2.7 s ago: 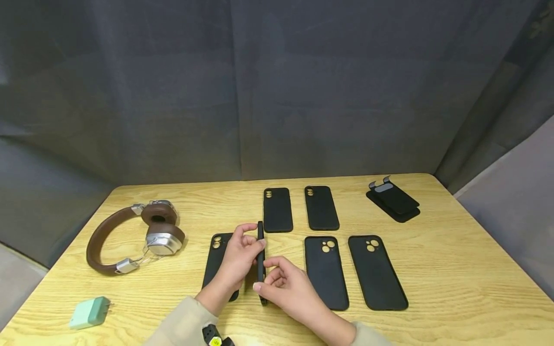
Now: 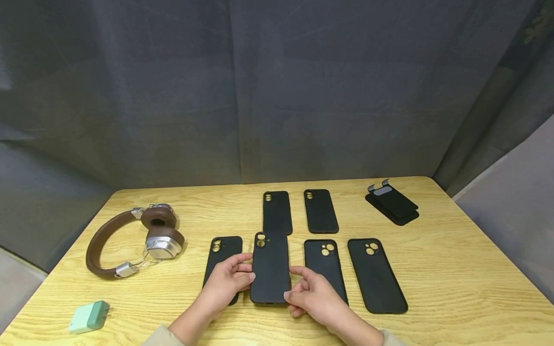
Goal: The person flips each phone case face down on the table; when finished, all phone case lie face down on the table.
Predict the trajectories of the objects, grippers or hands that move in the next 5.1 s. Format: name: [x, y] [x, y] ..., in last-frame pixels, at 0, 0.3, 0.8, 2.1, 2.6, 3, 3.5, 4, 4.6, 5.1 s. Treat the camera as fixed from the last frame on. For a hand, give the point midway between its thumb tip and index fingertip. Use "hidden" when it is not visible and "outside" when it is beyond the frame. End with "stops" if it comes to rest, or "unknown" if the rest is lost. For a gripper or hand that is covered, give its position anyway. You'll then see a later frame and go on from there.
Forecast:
left hand: [263, 262] [264, 266] [267, 270] [273, 262] [297, 255] [312, 255] [315, 254] [315, 254] [313, 251] [314, 235]
right hand: [293, 277] [293, 278] [294, 283] [304, 272] [333, 273] [349, 283] [351, 287] [351, 289] [351, 288] [349, 279]

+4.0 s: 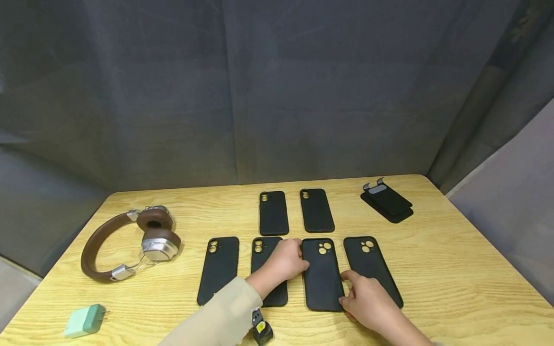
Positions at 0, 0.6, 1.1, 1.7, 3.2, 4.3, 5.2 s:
black phone case with square camera cutout: [323, 274] [321, 273] [319, 263] [313, 261] [308, 268] [314, 264] [318, 254]
left hand: [311, 253] [310, 250] [311, 234] [310, 231] [313, 234] [313, 233] [318, 256]
right hand: [347, 286] [348, 286] [345, 277] [331, 277] [320, 280] [320, 273] [330, 267]

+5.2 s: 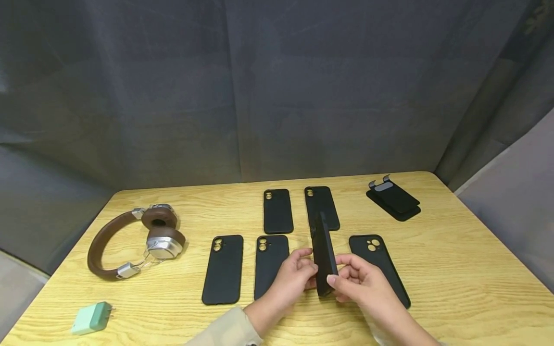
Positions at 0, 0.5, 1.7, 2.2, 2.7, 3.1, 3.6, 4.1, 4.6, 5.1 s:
black phone case with square camera cutout: [323, 254] [325, 259] [324, 267] stops
left hand: [323, 256] [315, 258] [318, 272] [315, 275] [319, 271] [341, 260] [355, 249] [360, 254] stops
right hand: [335, 267] [347, 272] [347, 280] [344, 283] [350, 280] [367, 266] [389, 263] [396, 270] [401, 272] [401, 273]

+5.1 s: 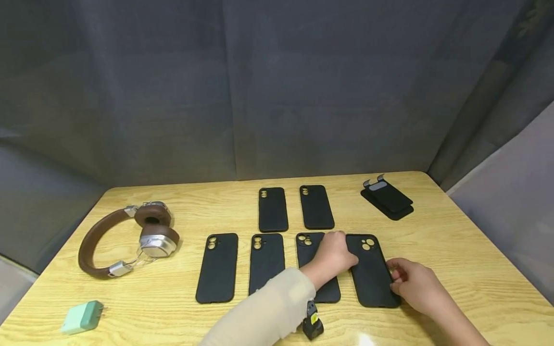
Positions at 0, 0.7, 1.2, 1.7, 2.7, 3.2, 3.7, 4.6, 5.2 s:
black phone case with square camera cutout: [373, 270] [371, 265] [364, 260] [354, 260] [351, 262] [353, 262] [352, 262] [354, 252] [360, 245]
left hand: [357, 249] [356, 236] [354, 228] [351, 228] [351, 230] [353, 229] [353, 229] [351, 226] [356, 237]
right hand: [394, 271] [394, 268] [384, 266] [368, 269] [363, 273] [370, 254] [357, 265] [363, 257] [372, 251]

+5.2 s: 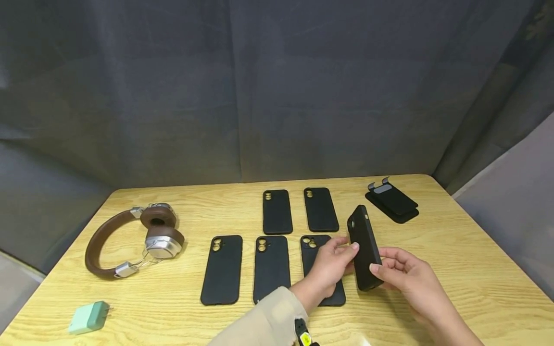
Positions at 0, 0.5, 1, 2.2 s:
black phone case with square camera cutout: [365, 248] [370, 248] [374, 247] [379, 261]
left hand: [361, 239] [362, 242] [359, 243] [367, 252]
right hand: [377, 254] [385, 255] [397, 257] [404, 269]

